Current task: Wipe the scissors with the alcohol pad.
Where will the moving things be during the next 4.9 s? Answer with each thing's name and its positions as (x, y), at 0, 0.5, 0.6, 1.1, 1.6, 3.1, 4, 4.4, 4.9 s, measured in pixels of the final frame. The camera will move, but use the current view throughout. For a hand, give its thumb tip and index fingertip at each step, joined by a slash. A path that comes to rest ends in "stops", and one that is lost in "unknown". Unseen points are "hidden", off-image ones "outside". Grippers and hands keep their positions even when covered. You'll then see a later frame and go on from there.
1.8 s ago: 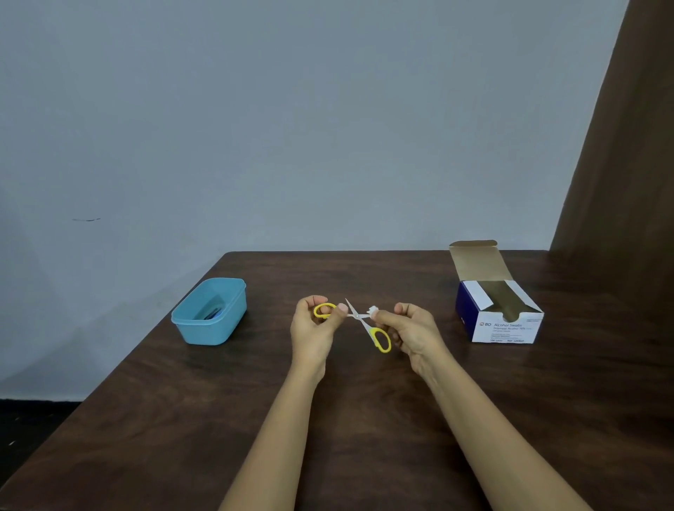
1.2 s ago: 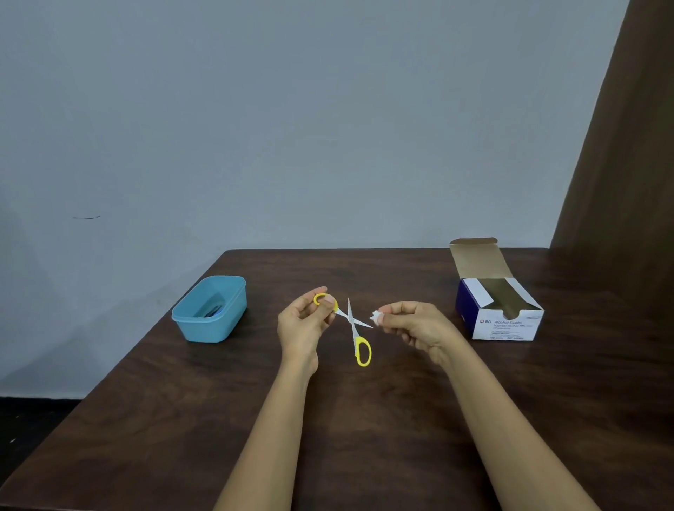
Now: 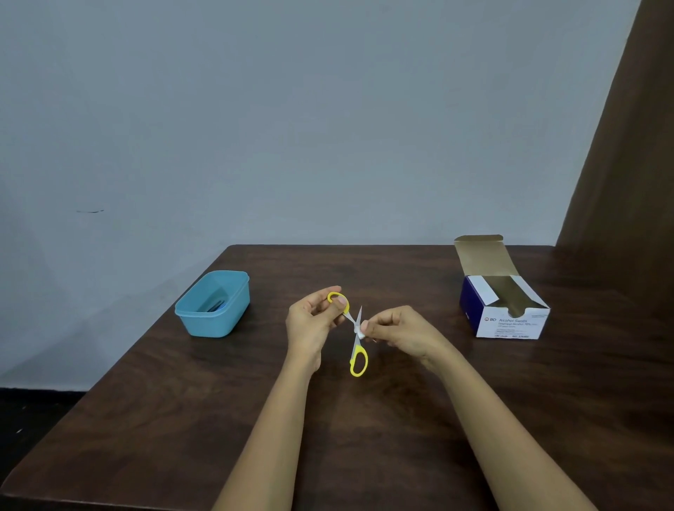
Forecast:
yellow-handled scissors: (356, 329) (359, 327) (356, 326) (358, 328) (359, 329) (371, 333) (363, 313) (356, 310) (363, 308)
white alcohol pad: (360, 332) (364, 331) (364, 333) (363, 332) (363, 332) (372, 314) (367, 314) (363, 314) (370, 307)
left hand: (344, 298)/(339, 289) (345, 296)/(340, 287) (344, 295)/(338, 287) (345, 297)/(340, 289) (348, 298)/(344, 290) (358, 302)/(356, 297) (342, 296)/(339, 295) (345, 298)/(344, 297) (336, 294)/(334, 292)
right hand: (357, 323)/(355, 331) (363, 332)/(362, 339) (365, 334)/(365, 339) (363, 333)/(363, 337) (360, 333)/(362, 337) (371, 314)/(371, 321) (367, 311)/(370, 311) (365, 312)/(368, 312) (373, 302)/(373, 303)

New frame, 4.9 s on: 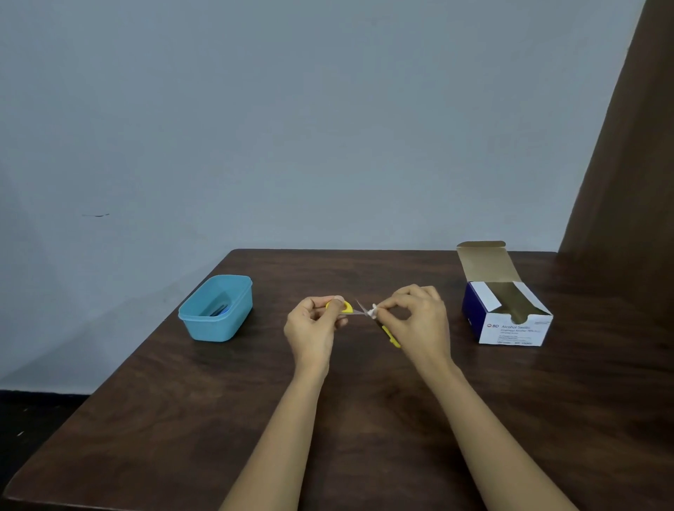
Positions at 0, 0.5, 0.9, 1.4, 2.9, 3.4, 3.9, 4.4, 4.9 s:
yellow-handled scissors: (365, 313) (371, 318) (372, 315) (376, 306) (380, 315) (376, 319) (372, 315) (376, 317) (373, 324)
white alcohol pad: (373, 312) (380, 319) (377, 317) (386, 307) (385, 313) (383, 319) (379, 316) (383, 311) (381, 325)
left hand: (338, 300)/(337, 297) (344, 299)/(343, 297) (346, 298)/(344, 296) (334, 289)/(350, 321) (373, 320)/(370, 321) (372, 322)/(366, 320) (370, 319)/(365, 317) (354, 307)/(359, 310) (353, 309)/(357, 313)
right hand: (376, 308)/(376, 309) (382, 314)/(381, 317) (378, 313)/(377, 319) (398, 303)/(394, 305) (391, 310)/(387, 309) (388, 309)/(382, 311) (385, 310)/(379, 312) (391, 305)/(386, 309) (384, 314)/(379, 316)

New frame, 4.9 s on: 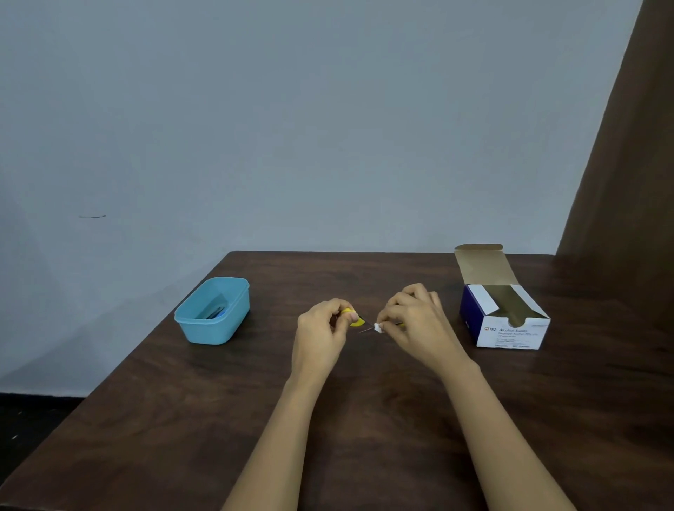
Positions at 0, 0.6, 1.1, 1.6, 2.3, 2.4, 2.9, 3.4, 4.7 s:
yellow-handled scissors: (370, 328) (373, 327) (374, 327) (372, 325) (366, 320) (366, 317) (367, 312) (373, 320) (373, 318)
white alcohol pad: (378, 328) (386, 326) (389, 325) (391, 326) (401, 316) (406, 313) (407, 307) (411, 321) (406, 316)
left hand: (350, 312)/(354, 316) (348, 311)/(352, 315) (348, 311)/(352, 312) (344, 310)/(351, 312) (336, 306)/(343, 308) (335, 305)/(341, 305) (336, 302)/(340, 304) (341, 305)/(346, 307) (342, 303)/(348, 305)
right hand: (381, 317)/(376, 319) (386, 317)/(387, 319) (390, 318)/(389, 321) (393, 318)/(393, 322) (405, 313)/(406, 318) (408, 312)/(411, 318) (403, 311)/(408, 301) (408, 321)/(406, 316) (403, 316)/(407, 312)

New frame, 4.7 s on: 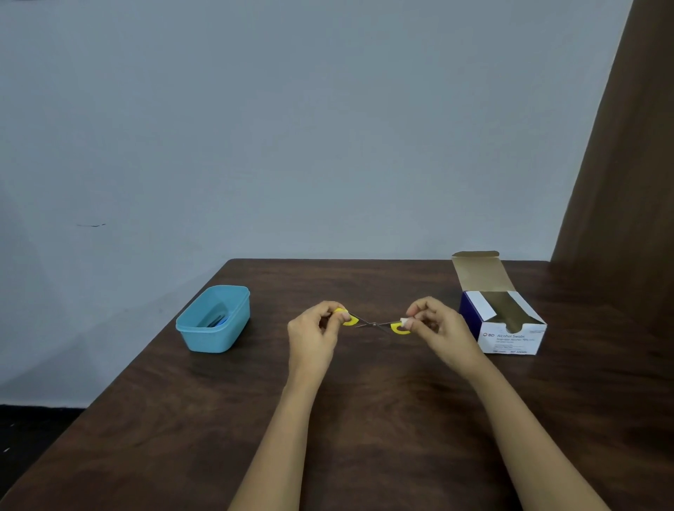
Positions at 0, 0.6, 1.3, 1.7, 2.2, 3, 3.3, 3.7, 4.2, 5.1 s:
yellow-handled scissors: (374, 325) (376, 314) (391, 314) (389, 312) (388, 326) (380, 323) (386, 314) (387, 312) (404, 315) (393, 317)
white alcohol pad: (405, 322) (416, 298) (415, 309) (420, 304) (422, 314) (421, 315) (432, 296) (425, 298) (423, 304) (403, 315)
left hand: (343, 311)/(349, 312) (341, 308)/(342, 310) (358, 312)/(361, 314) (357, 312)/(361, 315) (356, 319)/(361, 323) (346, 310)/(353, 309) (353, 307)/(356, 310) (355, 309)/(358, 313) (383, 325)/(380, 328) (370, 320)/(369, 327)
right hand: (403, 323)/(406, 318) (409, 304)/(413, 297) (400, 312)/(406, 309) (408, 305)/(410, 306) (420, 315)/(421, 315) (419, 322)/(417, 329) (424, 303)/(419, 301) (409, 305)/(412, 300) (422, 307)/(422, 311) (414, 312)/(416, 315)

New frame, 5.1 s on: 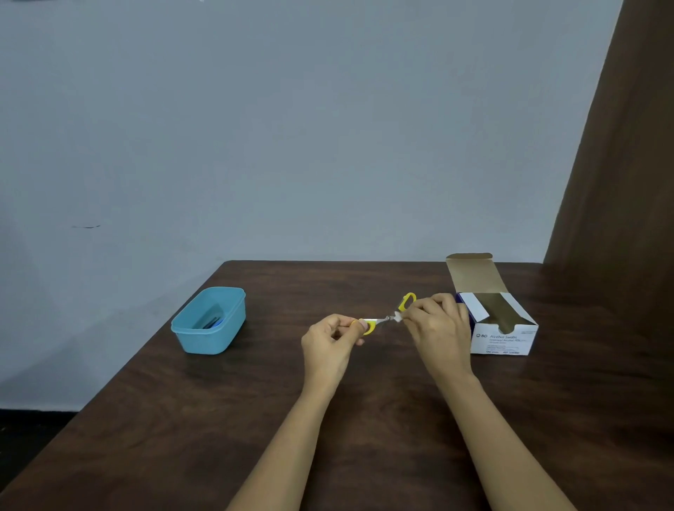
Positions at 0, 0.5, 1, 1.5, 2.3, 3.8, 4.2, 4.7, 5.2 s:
yellow-handled scissors: (388, 318) (387, 317) (379, 302) (375, 296) (386, 298) (382, 300) (372, 325) (382, 312) (380, 319)
white alcohol pad: (397, 316) (395, 318) (400, 312) (375, 322) (382, 318) (382, 324) hidden hidden hidden
left hand: (364, 321)/(364, 328) (363, 319)/(362, 325) (352, 316)/(352, 317) (360, 321)/(361, 320) (375, 332)/(376, 336) (378, 337)/(371, 331) (342, 307)/(339, 305) (354, 317)/(354, 321) (353, 324)/(353, 325)
right hand: (408, 314)/(410, 316) (410, 319)/(406, 317) (399, 310)/(401, 312) (373, 326)/(373, 324) (381, 323)/(382, 319) (377, 323)/(378, 326) (400, 321)/(405, 323) (415, 314)/(421, 316) (414, 308)/(419, 310)

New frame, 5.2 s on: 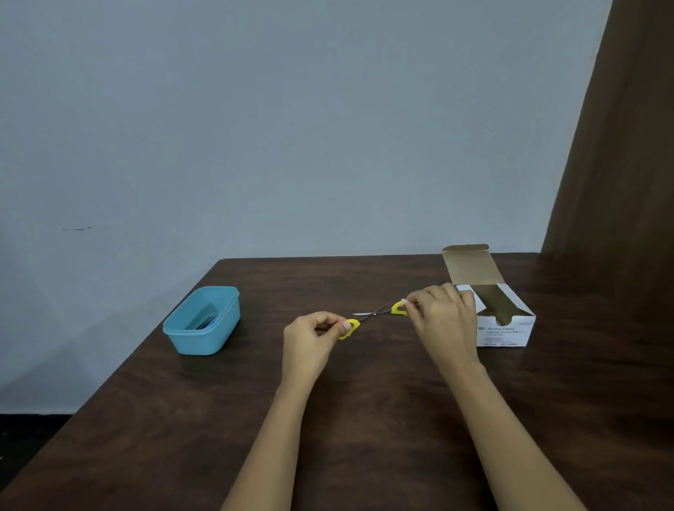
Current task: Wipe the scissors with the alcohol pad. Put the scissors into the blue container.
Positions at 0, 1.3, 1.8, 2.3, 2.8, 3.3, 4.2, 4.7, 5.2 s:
yellow-handled scissors: (375, 314) (353, 299) (349, 304) (362, 312) (353, 306) (356, 305) (346, 304) (233, 279) (206, 317)
white alcohol pad: hidden (367, 321) (347, 333) (359, 327) (351, 328) (366, 320) (345, 341) (315, 329) (291, 335)
left hand: (348, 321)/(348, 322) (337, 310)/(336, 311) (343, 316)/(349, 320) (358, 320)/(359, 330) (339, 317)/(345, 328) (340, 310)/(342, 320) (331, 312)/(334, 319) (211, 280)/(213, 288) (173, 311)/(167, 299)
right hand: (410, 302)/(415, 304) (364, 326)/(357, 327) (345, 337)/(344, 330) (364, 318)/(365, 321) (352, 332)/(352, 322) (360, 323)/(358, 327) (342, 339)/(343, 340) (313, 326)/(317, 333) (286, 330)/(291, 338)

